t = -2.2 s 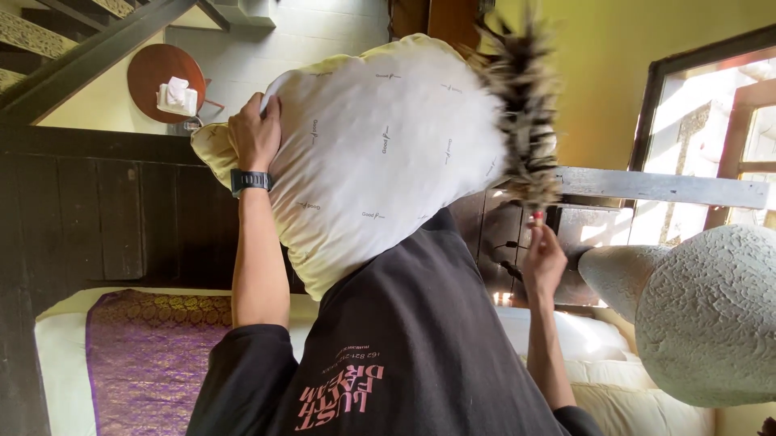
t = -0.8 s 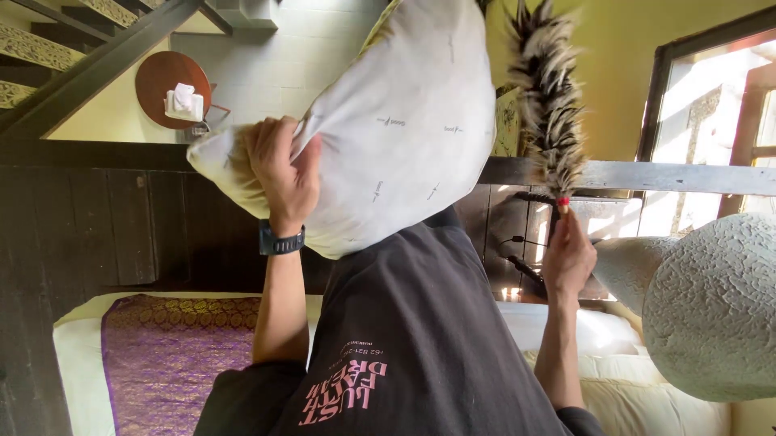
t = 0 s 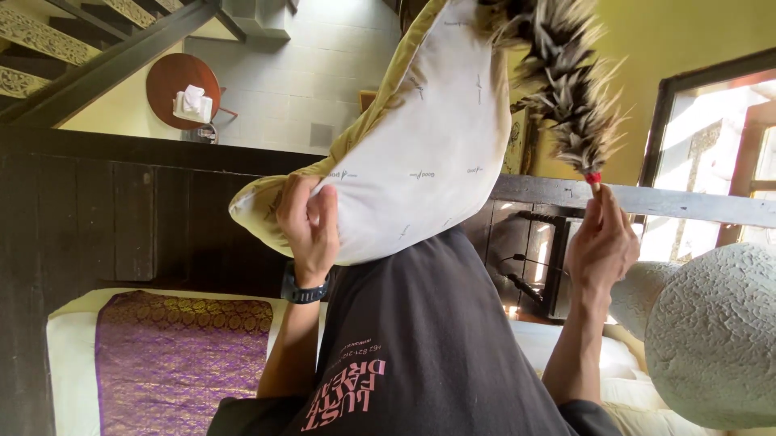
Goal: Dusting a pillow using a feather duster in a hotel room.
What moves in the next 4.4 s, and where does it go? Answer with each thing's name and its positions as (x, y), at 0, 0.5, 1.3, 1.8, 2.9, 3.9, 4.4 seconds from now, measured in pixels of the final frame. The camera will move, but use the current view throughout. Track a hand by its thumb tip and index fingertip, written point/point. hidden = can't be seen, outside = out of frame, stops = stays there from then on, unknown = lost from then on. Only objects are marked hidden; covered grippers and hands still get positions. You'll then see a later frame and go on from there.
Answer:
white pillow: (406, 157) (409, 170) (413, 154) (409, 158) (404, 155) (374, 147) (369, 144)
feather duster: (567, 85) (421, 86) (511, 82) (408, 113) (538, 136) (524, 103) (508, 114)
left hand: (331, 185)/(333, 193) (341, 211)/(343, 214) (359, 174)/(369, 151) (404, 143)/(410, 133) (416, 100)/(401, 110) (332, 91)/(326, 92) (348, 90)/(333, 101)
right hand: (596, 196)/(597, 185) (550, 183)/(539, 169) (545, 191)/(541, 186) (486, 224)/(476, 221) (524, 242)/(514, 248) (499, 225)/(483, 231) (499, 222)/(486, 226)

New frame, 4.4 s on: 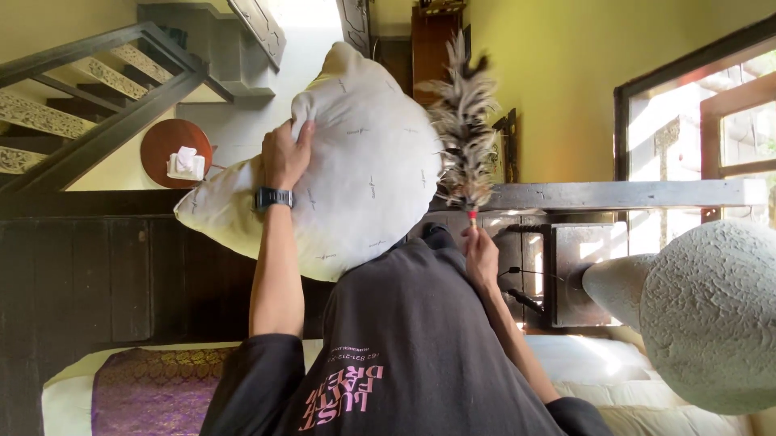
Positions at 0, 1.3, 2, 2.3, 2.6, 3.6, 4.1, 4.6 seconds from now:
white pillow: (339, 170) (353, 185) (351, 188) (343, 173) (339, 173) (350, 180) (352, 180) (349, 175)
feather duster: (467, 131) (348, 169) (304, 148) (416, 90) (419, 89) (414, 104) (405, 83) (453, 84)
left hand: (313, 122)/(302, 134) (312, 210)/(292, 174) (292, 165)/(304, 161) (271, 174)/(282, 183) (273, 164)/(276, 146) (348, 72)/(339, 72) (335, 65)/(342, 73) (331, 73)/(336, 83)
right hand: (473, 231)/(462, 237) (460, 222)/(458, 217) (434, 197)/(430, 192) (486, 166)/(480, 167) (462, 181)/(454, 175) (470, 204)/(468, 198) (454, 177)/(452, 166) (478, 175)/(471, 173)

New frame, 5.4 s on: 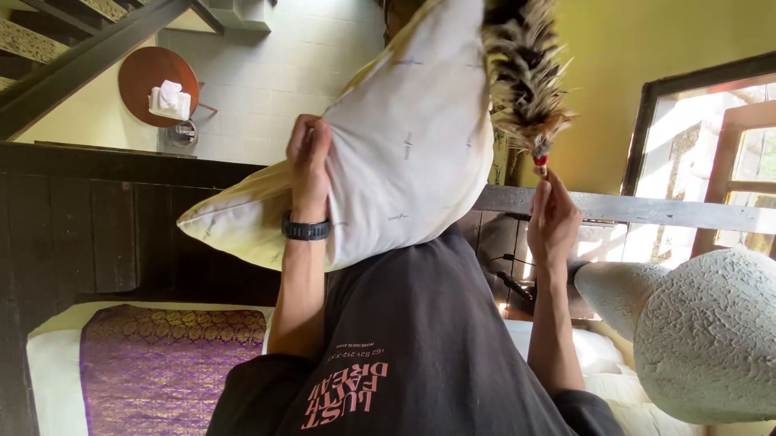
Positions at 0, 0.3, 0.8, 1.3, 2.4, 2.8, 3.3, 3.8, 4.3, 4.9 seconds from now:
white pillow: (382, 157) (390, 165) (370, 155) (364, 156) (362, 158) (359, 152) (364, 147) (366, 157) (375, 162) (365, 144)
feather duster: (526, 75) (342, 121) (501, 77) (488, 98) (401, 101) (479, 110) (323, 147) (520, 95) (359, 129) (325, 171)
left hand: (324, 123)/(326, 132) (340, 119)/(347, 128) (308, 106)/(314, 123) (302, 108)/(306, 120) (293, 117)/(294, 130) (289, 120)/(292, 138) (291, 125)/(292, 142) (292, 139)/(292, 143) (302, 166)/(292, 142) (293, 149)/(282, 132)
right hand: (542, 183)/(532, 170) (478, 186)/(468, 178) (511, 181)/(499, 174) (518, 203)/(515, 194) (469, 209)/(461, 203) (497, 223)/(486, 216) (450, 220)/(444, 206) (528, 210)/(520, 202) (501, 193)/(492, 193) (463, 220)/(459, 211)

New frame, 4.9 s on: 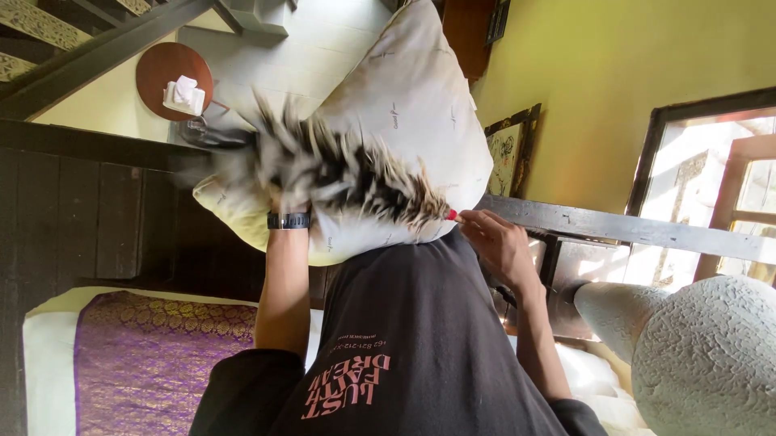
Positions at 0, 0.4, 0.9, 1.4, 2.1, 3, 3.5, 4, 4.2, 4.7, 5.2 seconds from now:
white pillow: (370, 145) (371, 156) (374, 164) (378, 156) (384, 152) (385, 144) (395, 134) (385, 148) (383, 140) (384, 142) (373, 151)
feather duster: (330, 170) (514, 118) (421, 123) (518, 110) (538, 100) (532, 86) (556, 131) (480, 95) (516, 155) (364, 131) (525, 101)
left hand: (299, 146)/(289, 128) (298, 145)/(288, 136) (332, 99)/(337, 105) (409, 73)/(387, 72) (362, 87)/(367, 76) (453, 14)/(427, 35) outside (386, 11)/(390, 24) (390, 7)/(389, 15) (357, 118)/(350, 119) (334, 103)/(335, 115)
right hand: (463, 225)/(459, 215) (533, 222)/(524, 219) (481, 235)/(480, 216) (517, 236)/(521, 215) (527, 207)/(526, 186) (520, 204)/(524, 185) (543, 229)/(544, 217) (491, 222)/(494, 203) (508, 248)/(511, 239) (465, 218)/(459, 201) (514, 220)/(514, 206)

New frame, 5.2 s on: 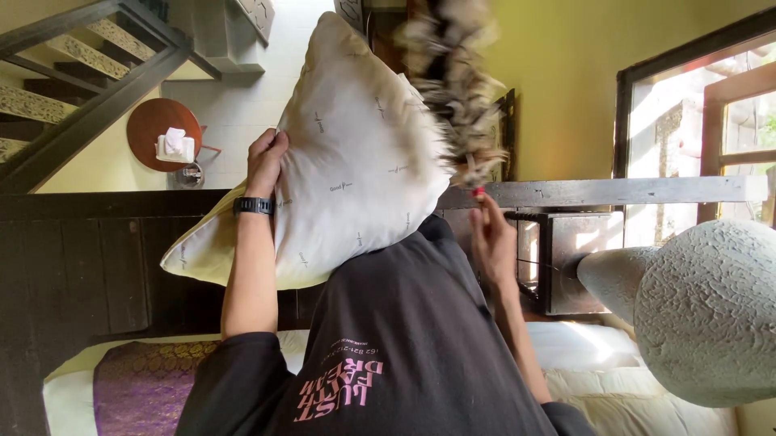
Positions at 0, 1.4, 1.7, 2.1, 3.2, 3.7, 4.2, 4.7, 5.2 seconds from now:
white pillow: (333, 170) (335, 158) (323, 153) (323, 160) (322, 164) (320, 158) (322, 162) (318, 174) (301, 177)
feather duster: (461, 94) (493, 121) (470, 93) (451, 115) (364, 132) (490, 87) (436, 91) (363, 133) (410, 110)
left hand: (286, 133)/(289, 143) (313, 130)/(302, 133) (257, 125)/(265, 124) (264, 134)/(276, 138) (265, 136)/(269, 128) (267, 132)/(277, 129) (270, 139)/(279, 133) (285, 120)/(283, 114) (353, 206)/(290, 178)
right hand: (476, 211)/(475, 197) (517, 216)/(516, 206) (487, 197)/(491, 169) (483, 215)/(480, 202) (446, 225)/(442, 212) (498, 191)/(497, 180) (487, 181)/(484, 168) (445, 229)/(442, 214) (456, 224)/(451, 204)

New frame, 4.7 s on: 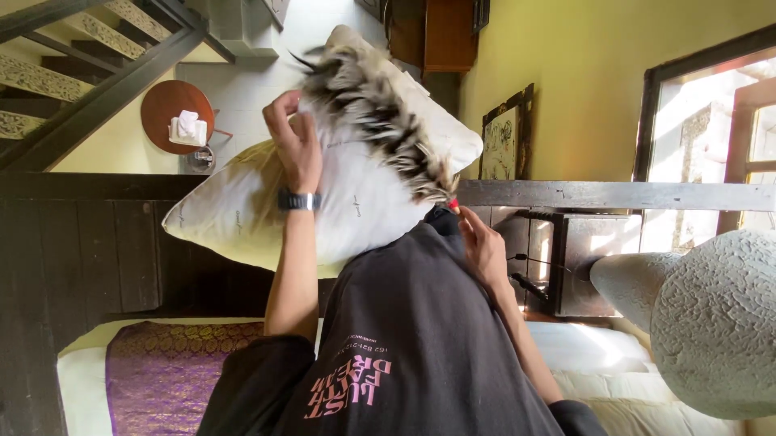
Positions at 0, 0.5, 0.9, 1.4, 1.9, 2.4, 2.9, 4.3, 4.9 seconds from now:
white pillow: (337, 163) (321, 166) (320, 160) (369, 149) (392, 164) (393, 167) (390, 161) (389, 139) (386, 151)
feather duster: (382, 124) (433, 101) (476, 128) (548, 100) (530, 133) (399, 149) (572, 134) (560, 138) (560, 144)
left hand: (306, 106)/(303, 100) (372, 197)/(310, 166) (319, 163)/(315, 174) (302, 146)/(301, 165) (392, 127)/(388, 97) (354, 134)/(341, 120) (368, 122)/(364, 130) (357, 116)/(354, 118) (348, 166)/(349, 175)
right hand: (462, 225)/(459, 209) (474, 220)/(470, 200) (505, 223)/(502, 211) (548, 218)/(547, 192) (539, 249)/(544, 231) (481, 255)/(474, 242) (539, 240)/(536, 231) (553, 243)/(538, 250) (560, 247)/(550, 250)

